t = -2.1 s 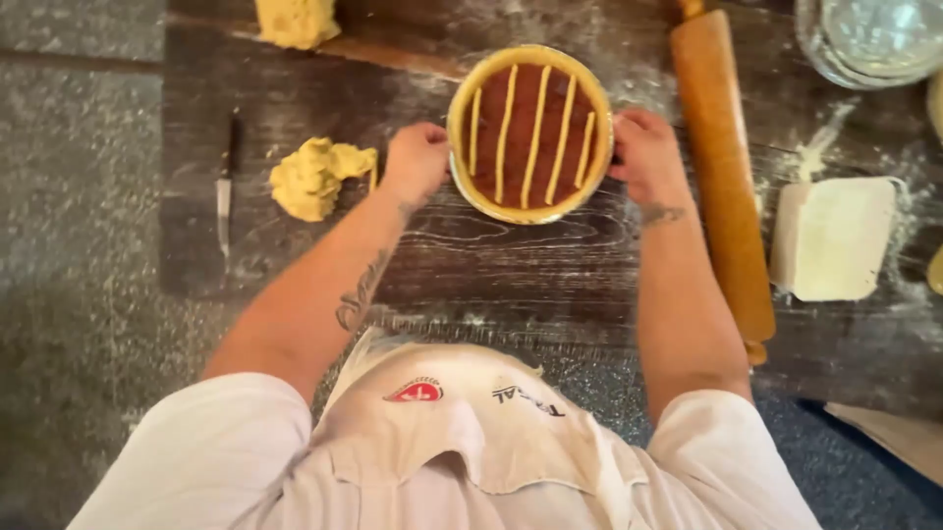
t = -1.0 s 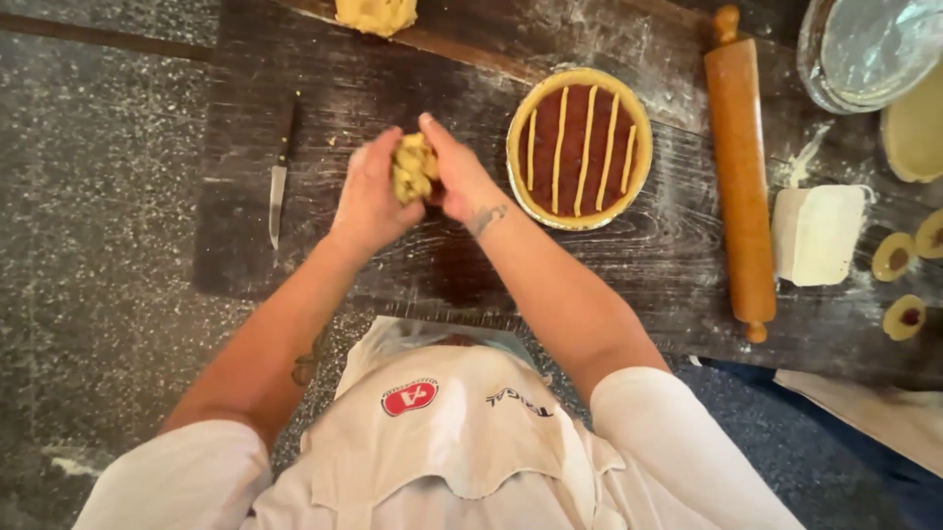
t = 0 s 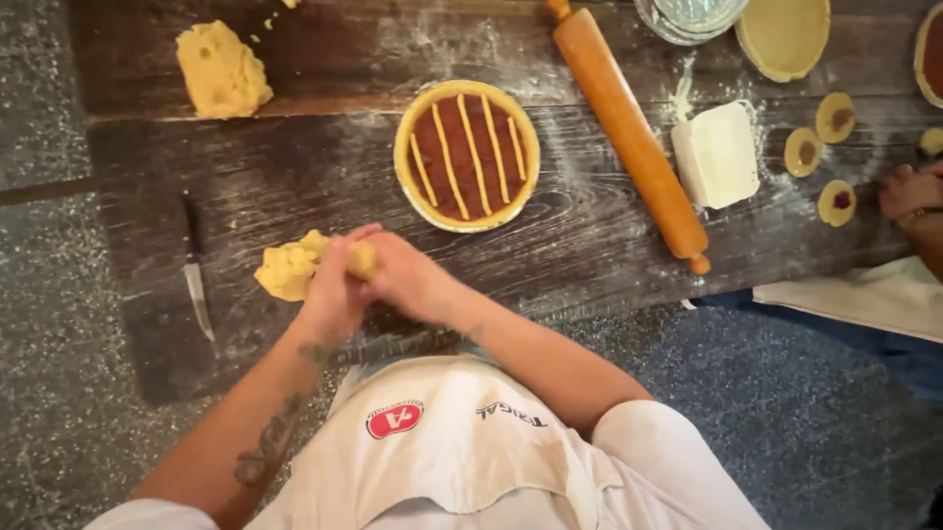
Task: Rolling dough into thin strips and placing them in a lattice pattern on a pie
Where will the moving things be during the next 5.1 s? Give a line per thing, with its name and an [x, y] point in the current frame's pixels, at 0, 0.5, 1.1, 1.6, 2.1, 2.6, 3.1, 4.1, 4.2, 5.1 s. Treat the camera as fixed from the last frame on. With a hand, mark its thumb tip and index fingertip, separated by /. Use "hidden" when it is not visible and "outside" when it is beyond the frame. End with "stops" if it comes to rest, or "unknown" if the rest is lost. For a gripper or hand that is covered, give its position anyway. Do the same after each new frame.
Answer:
long rolled dough strip: [361, 261] [449, 296] [632, 243] [631, 246] [571, 292] [522, 329] [440, 329] [473, 320] [479, 320] hidden
left hand: [346, 245]/[362, 221] [451, 272]/[451, 266] [673, 251]/[645, 193] [605, 235]/[616, 219] [599, 290]/[605, 294] [539, 326]/[531, 346] [459, 330]/[450, 336] [491, 321]/[479, 324] [498, 320]/[485, 324] [613, 274]/[609, 221]
right hand: [375, 249]/[365, 243] [539, 201]/[522, 207] [643, 214]/[613, 228] [652, 281]/[639, 198] [673, 293]/[672, 227] outside [607, 92]/[643, 20] [595, 282]/[566, 282] [611, 282]/[573, 289] [627, 270]/[617, 271]

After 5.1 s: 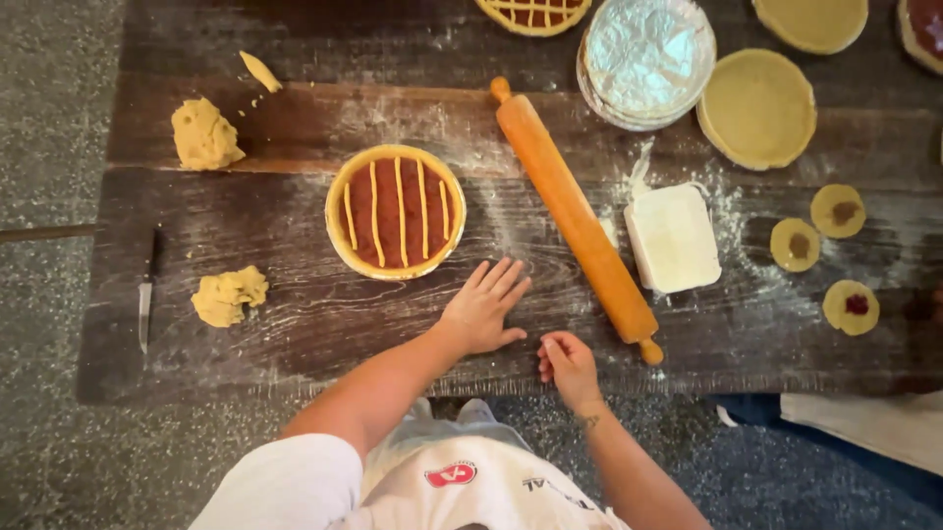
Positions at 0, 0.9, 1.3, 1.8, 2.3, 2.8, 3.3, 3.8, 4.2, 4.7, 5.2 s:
jam pie with parallel dough strips: [395, 212] [395, 212] [395, 212] [395, 212] [395, 212] [395, 212] [395, 212] [395, 212] [395, 212] [399, 211] [424, 182]
long rolled dough strip: hidden hidden [507, 341] [467, 310] [477, 365] [485, 352] [492, 340] [475, 342] [461, 344] [443, 346] [442, 342]
left hand: [523, 339]/[525, 283] [503, 383]/[510, 330] [527, 355]/[524, 300] [538, 348]/[537, 296] [469, 363]/[470, 354] [497, 376]/[487, 316] [483, 353]/[495, 329] [514, 259]/[520, 218] [483, 286]/[493, 272] [335, 224]/[330, 226] [437, 371]/[437, 328]
right hand: [550, 338]/[541, 339] [548, 350]/[539, 346] [567, 356]/[558, 360] [567, 353]/[559, 355] [486, 368]/[489, 348] [474, 359]/[493, 313] [496, 353]/[499, 329] [524, 262]/[529, 224] [513, 282]/[506, 283] [465, 254]/[472, 249] [422, 366]/[432, 331]

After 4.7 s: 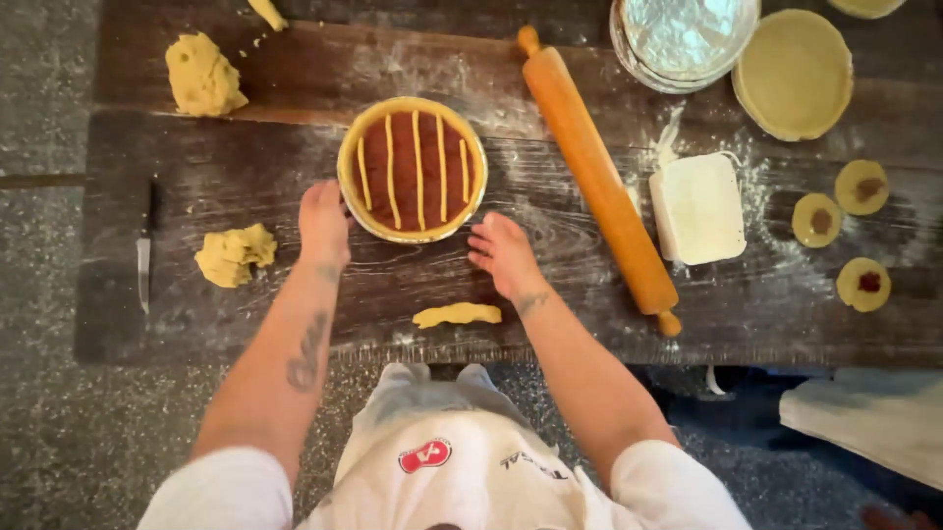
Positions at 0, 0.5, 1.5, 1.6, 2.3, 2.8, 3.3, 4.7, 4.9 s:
jam pie with parallel dough strips: [413, 169] [442, 137] stops
long rolled dough strip: [457, 314] [456, 309] [465, 288] [466, 280] [477, 305] [391, 314] [343, 328] [437, 262] [427, 266]
left hand: [346, 181]/[339, 183] [458, 340]/[455, 296] [473, 325]/[456, 271] [472, 317]/[455, 265] [480, 344]/[478, 292] [368, 331]/[382, 317] [306, 340]/[317, 328] [448, 296]/[435, 254] [431, 297]/[417, 255]
right hand: [483, 219]/[488, 214] [437, 333]/[447, 298] [465, 322]/[480, 273] [468, 310]/[486, 261] [482, 340]/[496, 284] [684, 220]/[681, 215] [491, 291]/[491, 266] [519, 217]/[532, 157] [469, 272]/[475, 228]

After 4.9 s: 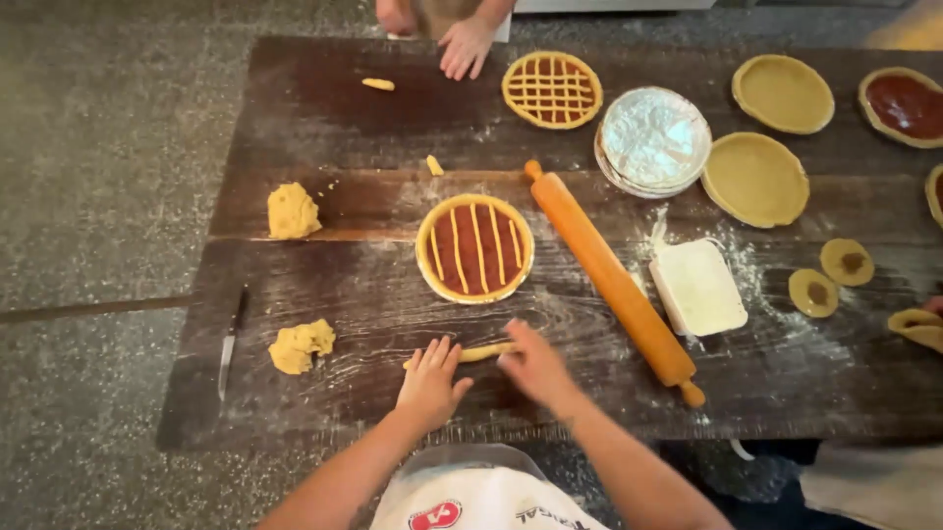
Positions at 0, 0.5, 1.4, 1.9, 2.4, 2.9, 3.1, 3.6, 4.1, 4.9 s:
long rolled dough strip: [467, 355] [428, 368] [475, 341] [465, 344] [463, 346] [434, 371] [460, 377] [477, 369] [471, 369] [464, 373]
left hand: [473, 380]/[459, 343] [495, 388]/[481, 347] [491, 368]/[474, 329] [482, 374]/[467, 331] [477, 367]/[457, 326] [498, 419]/[479, 363] [492, 414]/[480, 358] [492, 397]/[475, 354] [465, 397]/[449, 353] [503, 406]/[482, 355]
right hand: [505, 353]/[508, 316] [486, 361]/[490, 322] [482, 370]/[492, 328] [464, 380]/[472, 332] [468, 372]/[487, 326] [473, 405]/[477, 363] [483, 403]/[481, 362] [489, 409]/[505, 359] [508, 400]/[532, 352] [475, 402]/[486, 352]

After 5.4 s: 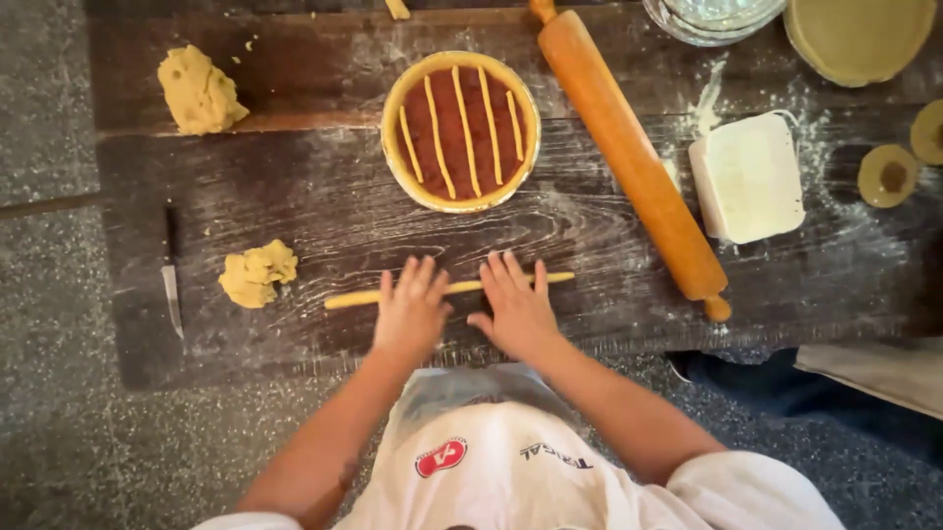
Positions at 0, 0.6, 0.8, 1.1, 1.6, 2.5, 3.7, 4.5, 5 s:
long rolled dough strip: [454, 289] [406, 302] [405, 270] [422, 285] [406, 313] [342, 313] [337, 297] stops
thin short dough strip: hidden hidden hidden hidden hidden [505, 307] [527, 306] [524, 301] [528, 338]
wooden rolling pin: [632, 156] [632, 156] [632, 156] [632, 156] [632, 156] [632, 156] [632, 156] [634, 155] [654, 174]
left hand: [449, 314]/[442, 274] [426, 332]/[415, 293] [460, 304]/[431, 254] [447, 317]/[413, 267] [470, 362]/[447, 305] [447, 341]/[428, 291] [521, 358]/[513, 305] [510, 347]/[509, 302] [584, 479]/[590, 426]
right hand: [471, 321]/[483, 268] [460, 341]/[467, 287] [452, 307]/[470, 254] [471, 323]/[490, 266] [474, 360]/[481, 306] [502, 351]/[527, 295] [535, 348]/[548, 297] [658, 263]/[706, 221] [681, 283]/[725, 262]

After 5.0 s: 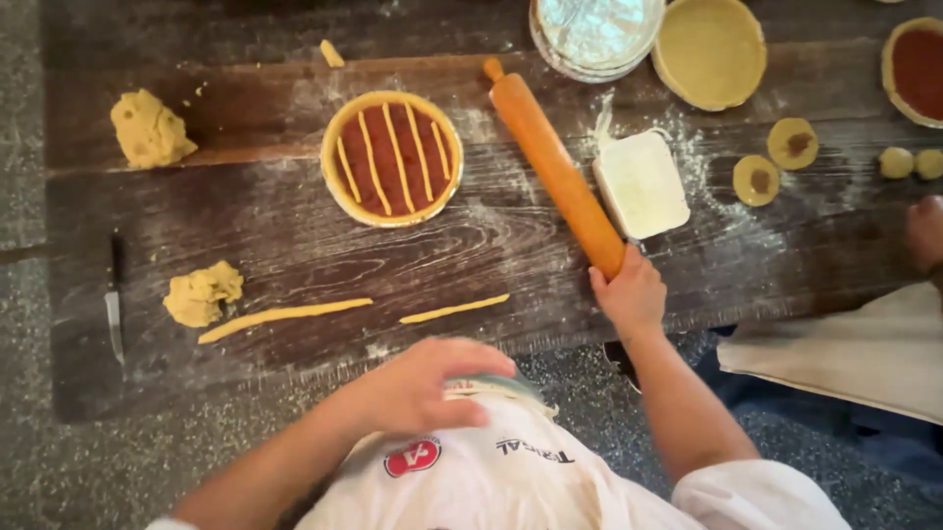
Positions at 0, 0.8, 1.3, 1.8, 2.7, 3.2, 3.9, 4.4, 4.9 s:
thin short dough strip: [455, 309] [455, 309] [455, 309] [458, 301] [462, 299] [457, 318] [459, 295] [468, 303] [486, 295]
wooden rolling pin: [564, 184] [559, 177] [573, 186] [594, 201] stops
left hand: [491, 405]/[501, 370] outside/[538, 519] [565, 507]/[582, 479] [461, 370]/[452, 331] [452, 341]/[431, 293] [468, 371]/[448, 317] [456, 336]/[435, 289] [436, 353]/[417, 303] [475, 319]/[478, 295]
right hand: [595, 272]/[629, 252] [588, 272]/[624, 258] [598, 283]/[629, 281] [480, 352]/[479, 304] [476, 333]/[496, 282] [474, 364]/[485, 311] [481, 329]/[499, 278] [502, 328]/[523, 281] [518, 281]/[511, 272]

